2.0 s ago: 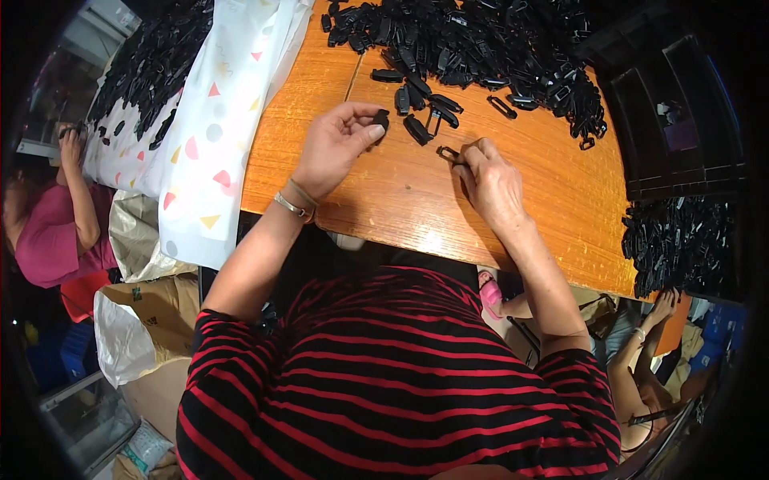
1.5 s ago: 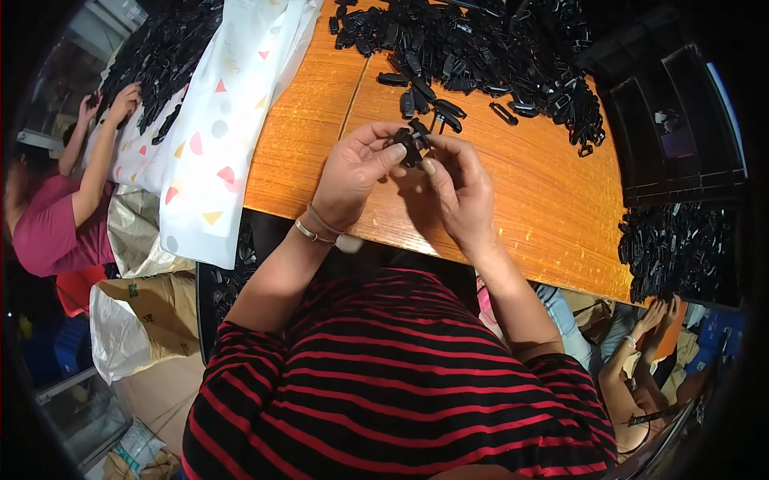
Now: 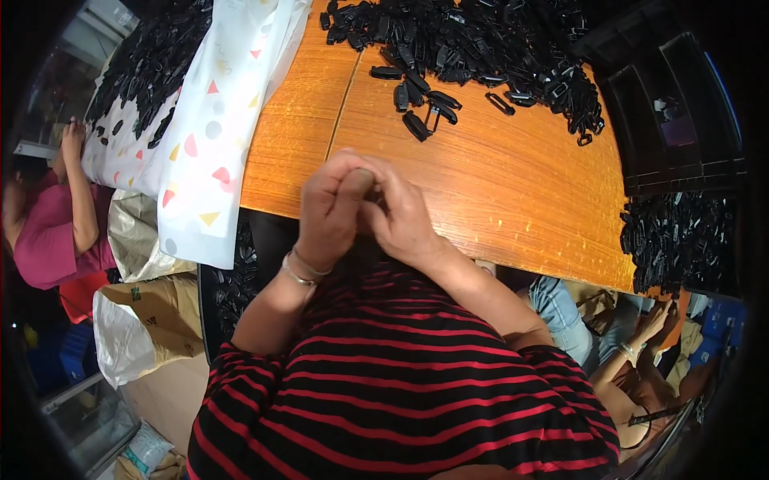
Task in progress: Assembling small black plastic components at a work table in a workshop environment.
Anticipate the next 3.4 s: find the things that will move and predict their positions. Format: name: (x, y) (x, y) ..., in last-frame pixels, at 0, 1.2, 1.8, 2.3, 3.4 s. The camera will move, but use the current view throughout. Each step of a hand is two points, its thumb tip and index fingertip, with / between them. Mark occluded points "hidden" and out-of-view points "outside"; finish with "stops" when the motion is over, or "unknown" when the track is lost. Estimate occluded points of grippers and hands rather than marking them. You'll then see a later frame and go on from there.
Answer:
black plastic clip body: (416, 126) (433, 135) (425, 129) (410, 144) hidden
black plastic oval frame: (433, 118) (461, 140) (439, 132) (418, 149) hidden
black plastic oval frame: (445, 112) (445, 112) (445, 112) (445, 112) (436, 127)
left hand: (362, 172)/(374, 182) (429, 137)/(425, 128) (420, 135)/(422, 119) (412, 144)/(421, 136) (394, 98)/(403, 88)
right hand: (354, 201)/(358, 160) (455, 151)/(464, 142) (439, 144)/(444, 129) (410, 165)/(425, 138) (440, 132)/(452, 120)

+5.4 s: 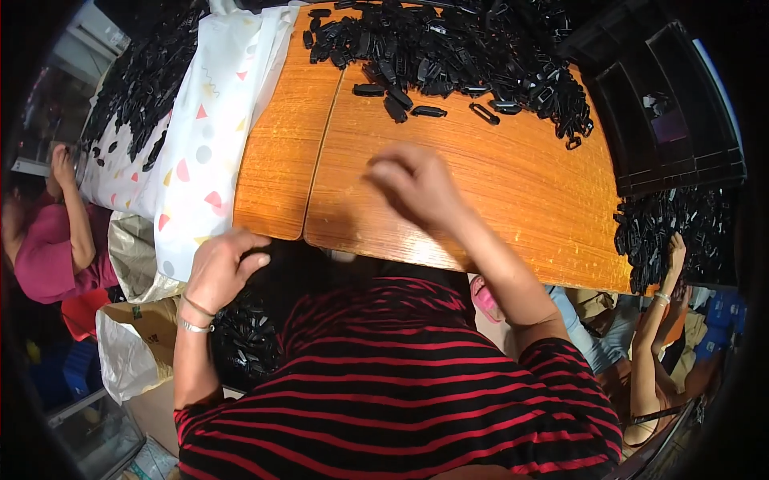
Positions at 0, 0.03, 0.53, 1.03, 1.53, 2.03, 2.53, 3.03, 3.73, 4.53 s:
black plastic clip body: (395, 109) (395, 109) (397, 112) (390, 128) (391, 134) hidden hidden hidden hidden hidden
black plastic oval frame: (429, 112) (429, 112) (433, 120) (421, 129) (399, 140) (378, 185) hidden hidden hidden hidden
black plastic clip body: (369, 90) (369, 90) (369, 90) (369, 90) (369, 90) (369, 90) (369, 90) (372, 103) (390, 114) (393, 137)
black plastic oval frame: (484, 113) (484, 113) (484, 113) (484, 113) (484, 113) (484, 113) (482, 111) (454, 138) (438, 144) (402, 142)
left hand: (269, 253)/(266, 244) (269, 250)/(266, 238) (388, 114)/(393, 104) (385, 130)/(389, 123) (383, 143)/(388, 127) (366, 150)/(378, 169) (274, 231)/(277, 216) (374, 97)/(368, 90) (387, 120)/(377, 108) (390, 146)/(392, 128)
right hand: (376, 168)/(378, 156) (389, 149)/(391, 140) (421, 127)/(439, 122) (419, 139)/(422, 127) (400, 151)/(403, 131) (355, 188)/(368, 156) (474, 125)/(479, 112) (460, 138)/(460, 126) (439, 152)/(447, 144) (404, 153)/(409, 137)

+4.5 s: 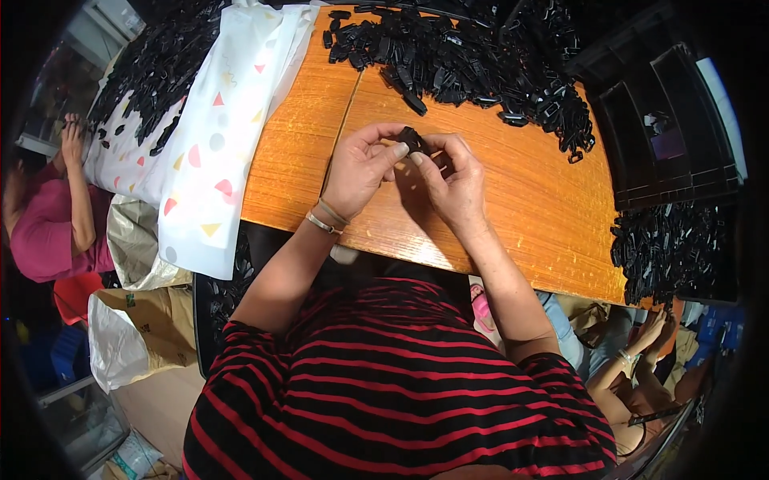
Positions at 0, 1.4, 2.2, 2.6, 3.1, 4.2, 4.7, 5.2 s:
black plastic clip body: hidden hidden (419, 136) (407, 139) (401, 138) hidden hidden hidden
black plastic oval frame: hidden hidden (447, 131) (422, 137) (414, 143) hidden hidden hidden
black plastic oval frame: hidden hidden hidden (497, 139) (497, 139) (497, 139) (473, 154) (467, 178)
left hand: (404, 148)/(406, 131) (443, 110)/(451, 83) (415, 147)/(419, 129) (408, 149)/(412, 132) (399, 147)/(400, 130) (268, 225)/(267, 219) (380, 130)/(364, 130) (377, 145)/(375, 124)
right hand: (417, 156)/(423, 140) (499, 133)/(506, 120) (436, 137)/(445, 114) (421, 149)/(423, 134) (416, 152)/(420, 138) (465, 156)/(472, 143) (477, 161)/(478, 149) (464, 179)/(471, 169)

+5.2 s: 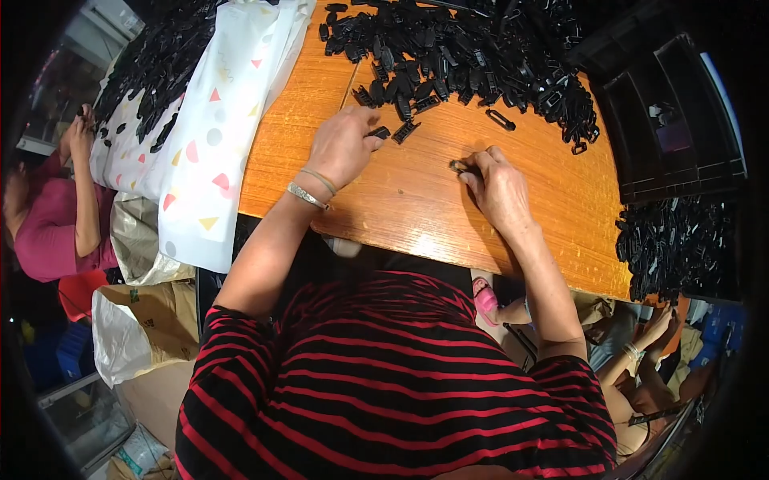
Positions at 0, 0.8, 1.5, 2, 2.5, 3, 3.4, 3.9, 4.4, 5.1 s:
black plastic clip body: (379, 133) (397, 140) (345, 192) hidden hidden hidden hidden hidden hidden hidden
black plastic oval frame: (464, 168) (403, 143) (356, 185) hidden hidden hidden hidden hidden hidden hidden
black plastic clip body: (405, 131) (405, 131) (405, 131) (405, 131) (416, 143) (414, 146) (414, 147) hidden hidden hidden
black plastic oval frame: (500, 119) (500, 119) (500, 119) (499, 119) (465, 154) (451, 155) (428, 151) hidden hidden hidden
left hand: (375, 137)/(372, 116) (394, 151)/(398, 129) (338, 171)/(350, 189) (357, 162)/(370, 147) (398, 140)/(410, 131) (408, 151)/(414, 139) (411, 158)/(415, 138) (397, 166)/(407, 173) (255, 245)/(257, 232) (361, 108)/(367, 91)
right hand: (463, 170)/(471, 160) (409, 156)/(413, 139) (347, 203)/(355, 172) (500, 123)/(507, 110) (472, 154)/(472, 147) (452, 166)/(459, 152) (427, 164)/(433, 148) (385, 192)/(402, 162) (434, 152)/(438, 139) (470, 122)/(472, 110)

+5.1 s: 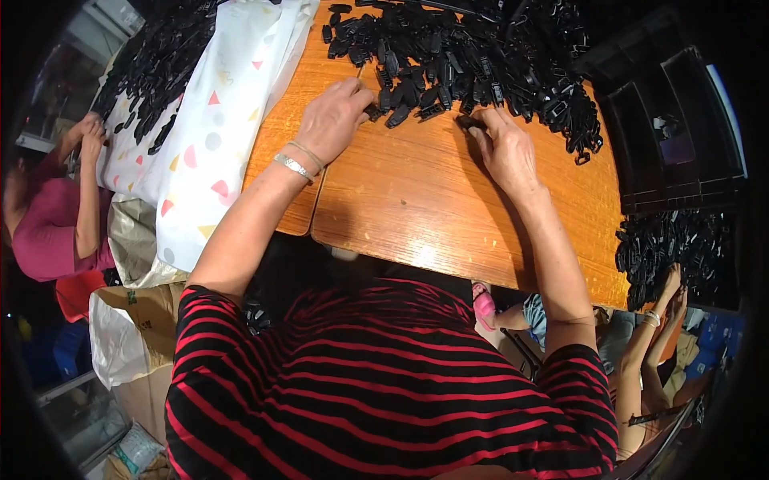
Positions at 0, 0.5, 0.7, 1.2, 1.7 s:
black plastic clip body: (371, 113) (384, 133) (391, 142) (409, 148) (397, 166)
black plastic oval frame: (469, 124) (427, 173) (434, 173) (422, 152) (408, 169)
left hand: (364, 113)/(371, 96) (383, 139)/(383, 123) (392, 144)/(395, 132) (405, 160)/(408, 140) (397, 170)/(403, 148)
right hand: (475, 130)/(478, 119) (438, 173)/(438, 164) (439, 180)/(441, 166) (425, 165)/(431, 149) (400, 184)/(412, 160)

